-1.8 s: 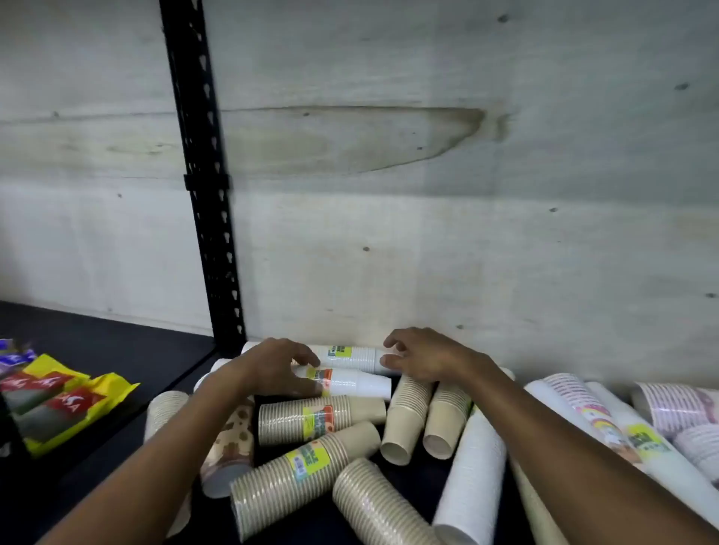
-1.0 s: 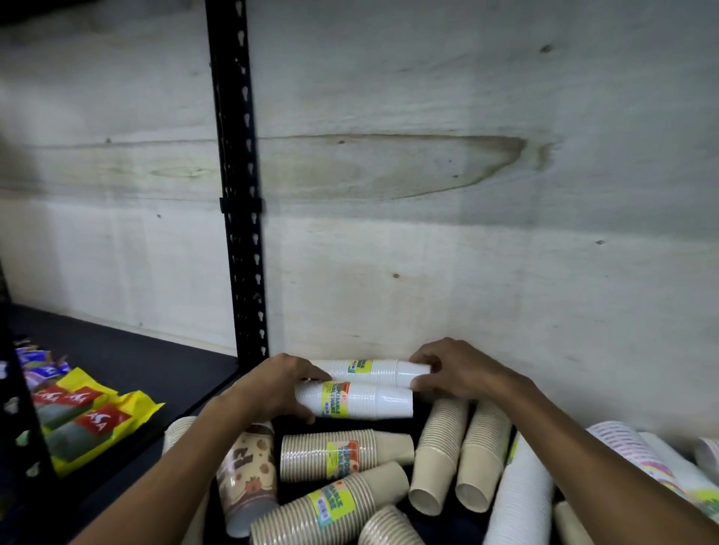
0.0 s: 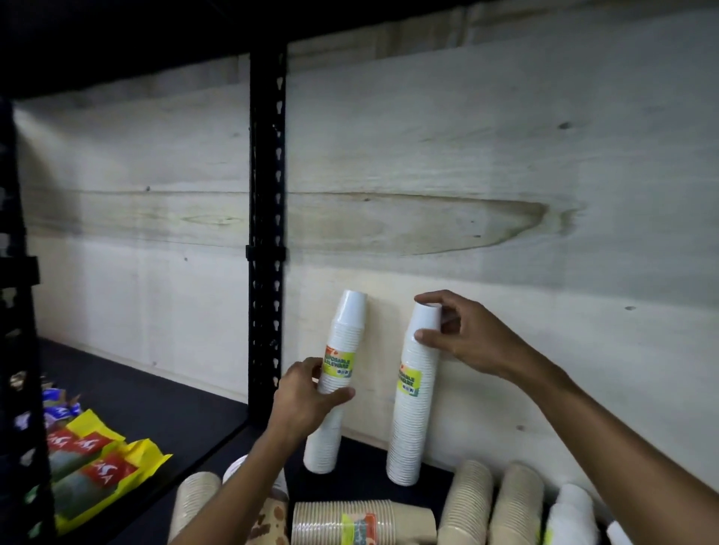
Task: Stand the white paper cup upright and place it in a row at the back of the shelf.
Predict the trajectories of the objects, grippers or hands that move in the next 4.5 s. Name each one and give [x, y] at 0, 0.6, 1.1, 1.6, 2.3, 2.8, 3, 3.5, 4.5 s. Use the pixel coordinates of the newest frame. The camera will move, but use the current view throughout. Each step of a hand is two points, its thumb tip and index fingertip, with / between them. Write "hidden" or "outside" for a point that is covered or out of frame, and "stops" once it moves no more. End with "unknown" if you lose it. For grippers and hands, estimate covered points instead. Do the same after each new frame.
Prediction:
tall white cup stack: [336, 380] [322, 376] [319, 370] [311, 366] stops
tall white cup stack: [415, 393] [410, 392] [381, 381] [358, 374] [350, 372] stops
short brown cup stack: [466, 508] [466, 508] [466, 508] [466, 508] [466, 508] [466, 508] [466, 508] [471, 533] [403, 451]
short brown cup stack: [517, 509] [517, 509] [517, 509] [517, 509] [517, 509] [517, 509] [517, 509] outside [553, 449]
left hand: [354, 390]/[330, 369] [335, 416]/[311, 374] [328, 413]/[308, 371] [320, 406]/[303, 364] [314, 404]/[294, 365] [338, 416]/[321, 412] [405, 452]/[381, 448] outside/[450, 493] [418, 410]/[370, 394]
right hand: [418, 337]/[414, 302] [391, 423]/[419, 379] [368, 425]/[387, 399] [347, 415]/[367, 395] [339, 412]/[362, 396] [412, 423]/[435, 410] [467, 444]/[492, 439] [498, 469]/[534, 461] [555, 420]/[552, 447]

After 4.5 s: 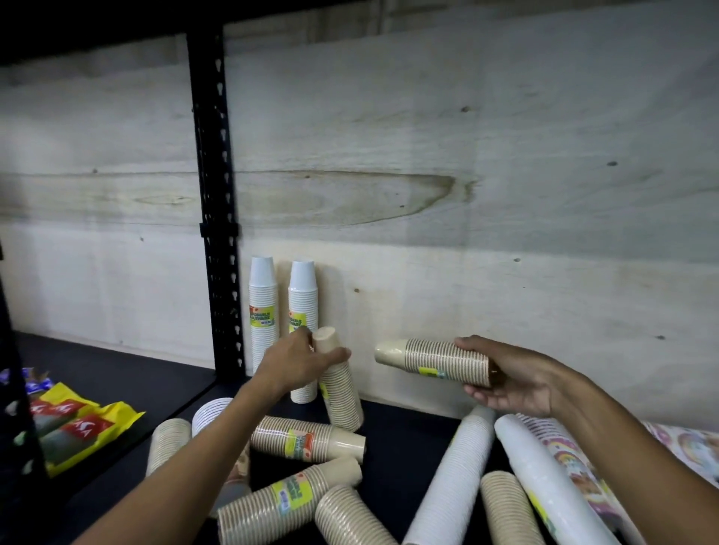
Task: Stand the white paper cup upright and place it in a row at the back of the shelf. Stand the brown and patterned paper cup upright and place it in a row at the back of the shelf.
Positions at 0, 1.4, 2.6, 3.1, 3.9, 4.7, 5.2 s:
short brown cup stack: [338, 382] [339, 383] [342, 375] [340, 367] stops
short brown cup stack: [436, 361] [385, 370] [377, 376] [374, 371] stops
tall white cup stack: [454, 481] [454, 481] [454, 481] [454, 481] [454, 481] [444, 493] [429, 421]
tall white cup stack: [550, 483] [550, 483] [550, 483] [550, 483] [550, 483] [580, 536] [603, 474]
left hand: [352, 350]/[316, 344] [345, 391]/[333, 326] [348, 406]/[333, 367] [343, 395]/[330, 364] [440, 442]/[412, 419] [489, 454]/[452, 451] [469, 396]/[440, 386]
right hand: [451, 347]/[455, 370] [390, 383]/[384, 381] [375, 406]/[385, 378] [368, 399]/[381, 378] [492, 421]/[519, 407] outside/[576, 471] [577, 441]/[576, 466]

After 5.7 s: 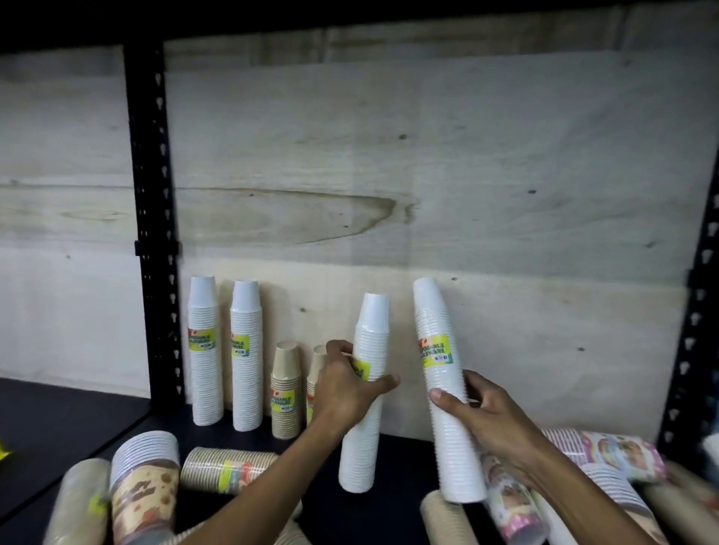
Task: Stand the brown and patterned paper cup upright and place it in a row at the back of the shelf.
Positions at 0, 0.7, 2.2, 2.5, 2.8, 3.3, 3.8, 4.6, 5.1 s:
tall white cup stack: [365, 393] [361, 393] [362, 368] stops
tall white cup stack: [447, 390] [430, 390] [405, 371] stops
pink patterned cup stack: [511, 500] [511, 500] [511, 500] [511, 500] [511, 500] [511, 500] [491, 484] [477, 447] [469, 444]
tall white cup stack: [556, 520] [556, 520] [556, 520] [556, 520] [556, 520] [556, 520] [563, 527] [565, 480] [545, 432]
left hand: [401, 379]/[354, 350] [376, 458]/[355, 398] [372, 425]/[349, 393] [370, 427]/[352, 406] [370, 435]/[347, 413] [481, 472]/[447, 441] [502, 460]/[455, 427] [492, 441]/[466, 380] [488, 448]/[461, 385]
right hand: [431, 393]/[434, 377] [421, 423]/[426, 391] [399, 418]/[409, 383] [398, 418]/[409, 387] [408, 423]/[425, 391] [523, 473]/[533, 461] [529, 460]/[540, 465] [540, 403]/[535, 386] [523, 370]/[540, 354]

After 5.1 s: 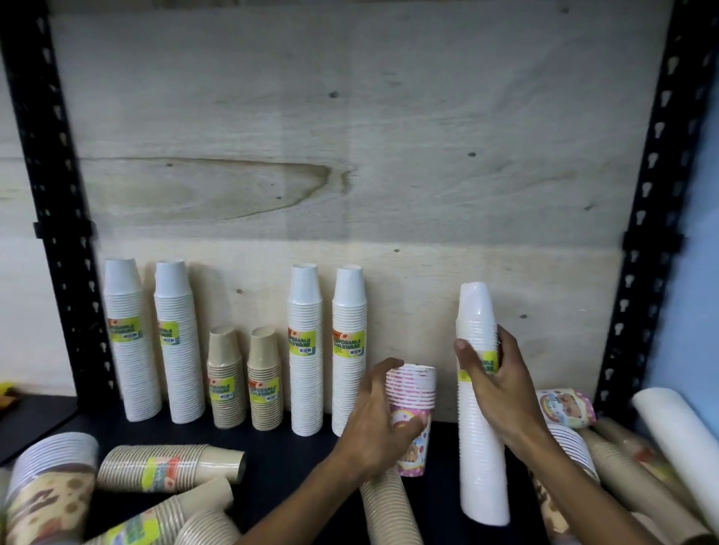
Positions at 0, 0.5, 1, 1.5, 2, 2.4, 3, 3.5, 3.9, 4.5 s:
pink patterned cup stack: [410, 419] [416, 402] [406, 414] [415, 404] [413, 397] [418, 396] [473, 413] stops
tall white cup stack: [481, 402] [473, 359] [469, 361] [463, 358] stops
brown patterned cup stack: [562, 489] [562, 489] [562, 489] [562, 489] [562, 489] [562, 489] [562, 489] [562, 500] [506, 488] [460, 467]
pink patterned cup stack: [559, 408] [559, 408] [559, 408] [559, 408] [559, 408] [559, 408] [539, 413] [532, 412] [530, 392] [526, 414]
left hand: [428, 421]/[402, 361] [423, 434]/[384, 354] [418, 399]/[395, 357] [419, 405]/[410, 357] [412, 400]/[402, 354] [423, 393]/[399, 354] [565, 476]/[508, 459] [611, 502]/[525, 460] [535, 495]/[488, 454] [481, 460]/[420, 391]
right hand: [461, 341]/[480, 324] [462, 326]/[481, 306] [451, 353]/[477, 328] [452, 393]/[464, 361] [444, 387]/[457, 358] [455, 386]/[474, 355] [543, 386]/[575, 384] [535, 393]/[561, 406] [515, 385]/[533, 362] [512, 407]/[517, 357]

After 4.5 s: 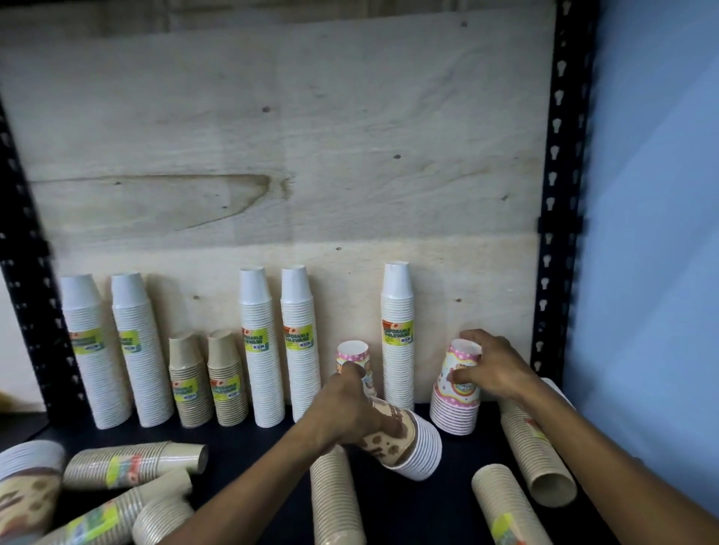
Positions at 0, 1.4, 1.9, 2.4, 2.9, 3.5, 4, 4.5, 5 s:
brown patterned cup stack: [395, 438] [382, 410] stops
short brown cup stack: [537, 452] [537, 452] [537, 452] [534, 450] [523, 417] [501, 406] [478, 413] [473, 411] [463, 407]
tall white cup stack: [558, 393] [558, 393] [634, 513] [626, 502] [608, 481] [589, 399] [569, 352] [526, 355] [524, 352]
left hand: [408, 428]/[363, 375] [392, 413]/[389, 356] [504, 442]/[480, 402] [546, 437]/[495, 421] [549, 433]/[511, 405] [519, 440]/[493, 392] [490, 444]/[463, 391] [502, 439]/[460, 380] [489, 458]/[450, 404]
right hand: [449, 383]/[457, 338] [445, 379]/[438, 341] [527, 391]/[557, 378] [572, 448]/[612, 446] [566, 416]/[599, 420] [576, 353]/[562, 341] [548, 387]/[543, 353] [495, 358]/[528, 362] [499, 380]/[537, 365]

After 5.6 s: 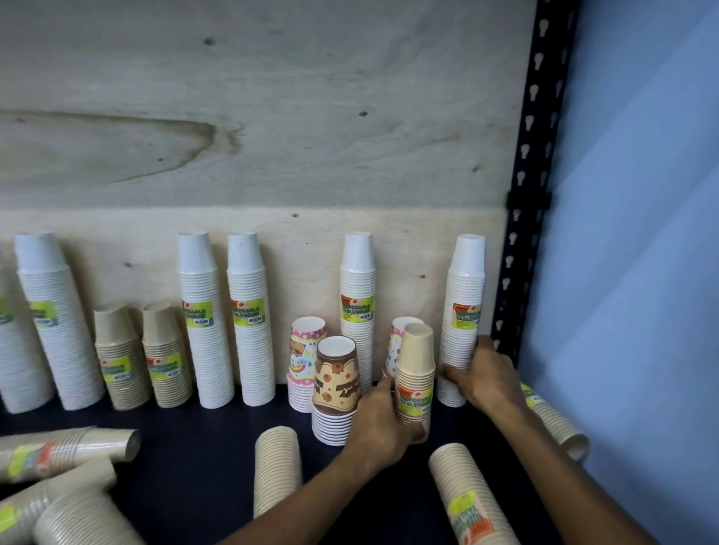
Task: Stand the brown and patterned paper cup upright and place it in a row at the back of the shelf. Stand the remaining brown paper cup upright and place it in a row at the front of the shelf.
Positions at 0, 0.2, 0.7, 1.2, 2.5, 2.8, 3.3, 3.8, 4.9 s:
short brown cup stack: [548, 418] [548, 418] [548, 418] [512, 397] [507, 363] stops
short brown cup stack: [470, 500] [470, 500] [470, 500] [470, 500] [442, 475] [438, 462] [450, 439] [480, 395] [478, 378]
left hand: [430, 430]/[406, 382] [428, 427]/[402, 380] [425, 434]/[396, 394] [481, 483]/[430, 450] [459, 496]/[430, 416] [454, 483]/[422, 398] [459, 478]/[442, 382] [411, 541]/[376, 469] outside/[377, 483]
right hand: [439, 366]/[472, 351] [434, 362]/[466, 348] [445, 363]/[473, 350] [506, 395]/[532, 385] [486, 391]/[518, 378] [496, 400]/[500, 388] [473, 478]/[458, 412] [449, 432]/[490, 404] [457, 434]/[490, 405]

